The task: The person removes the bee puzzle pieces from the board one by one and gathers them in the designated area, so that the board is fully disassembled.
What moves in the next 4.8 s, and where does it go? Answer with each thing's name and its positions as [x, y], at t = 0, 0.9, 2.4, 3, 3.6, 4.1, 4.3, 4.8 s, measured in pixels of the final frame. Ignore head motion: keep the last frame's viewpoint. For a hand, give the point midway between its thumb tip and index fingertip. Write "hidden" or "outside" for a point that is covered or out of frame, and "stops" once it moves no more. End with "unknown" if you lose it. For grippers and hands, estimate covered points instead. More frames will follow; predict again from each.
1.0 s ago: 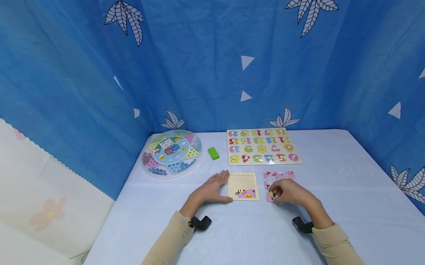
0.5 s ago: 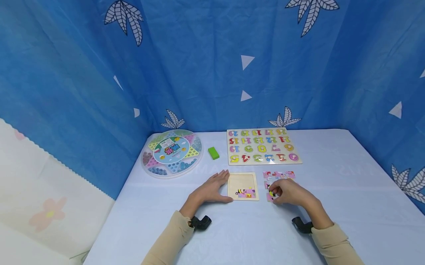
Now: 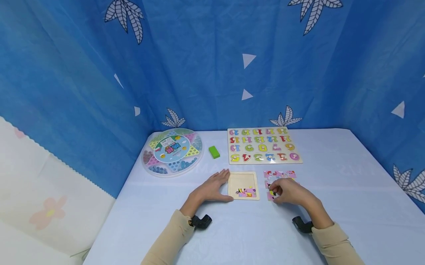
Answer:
right hand: [273, 200] [264, 196] [245, 191] [244, 195] stops

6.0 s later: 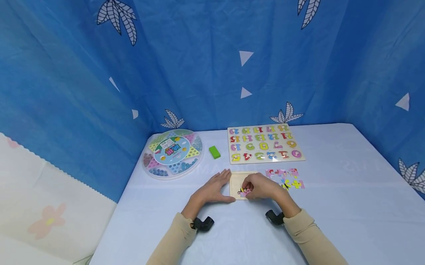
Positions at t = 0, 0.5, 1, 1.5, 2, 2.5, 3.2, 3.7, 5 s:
pink edge puzzle piece with bee stripes: [244, 192] [244, 191] [248, 190] [256, 189] [263, 189] [270, 191] [284, 193] [288, 194] [288, 194]
right hand: [245, 196] [246, 196] [250, 193] [257, 193] [266, 193] [272, 196] [285, 199] [290, 200] [289, 200]

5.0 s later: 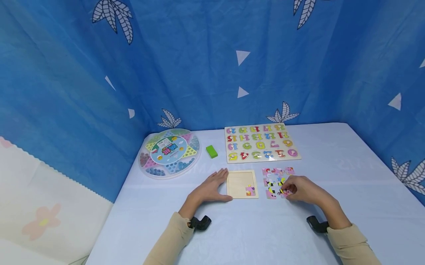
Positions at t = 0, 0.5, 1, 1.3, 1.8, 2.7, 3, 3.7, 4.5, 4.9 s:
right hand: [285, 199] [285, 198] [285, 198] [283, 196] [273, 193] [252, 193] [249, 193] stops

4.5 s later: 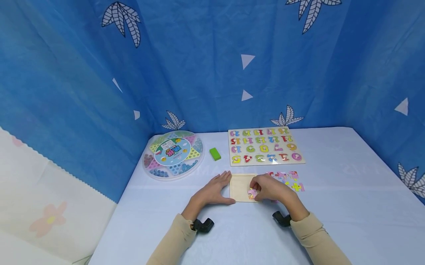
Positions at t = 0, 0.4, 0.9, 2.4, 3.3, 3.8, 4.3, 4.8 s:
pink corner puzzle piece with orange patch: [253, 194] [253, 193] [254, 193] [266, 194] [288, 195] [302, 197] stops
right hand: [252, 197] [253, 198] [253, 197] [267, 197] [287, 198] [302, 200] [305, 202] [305, 202]

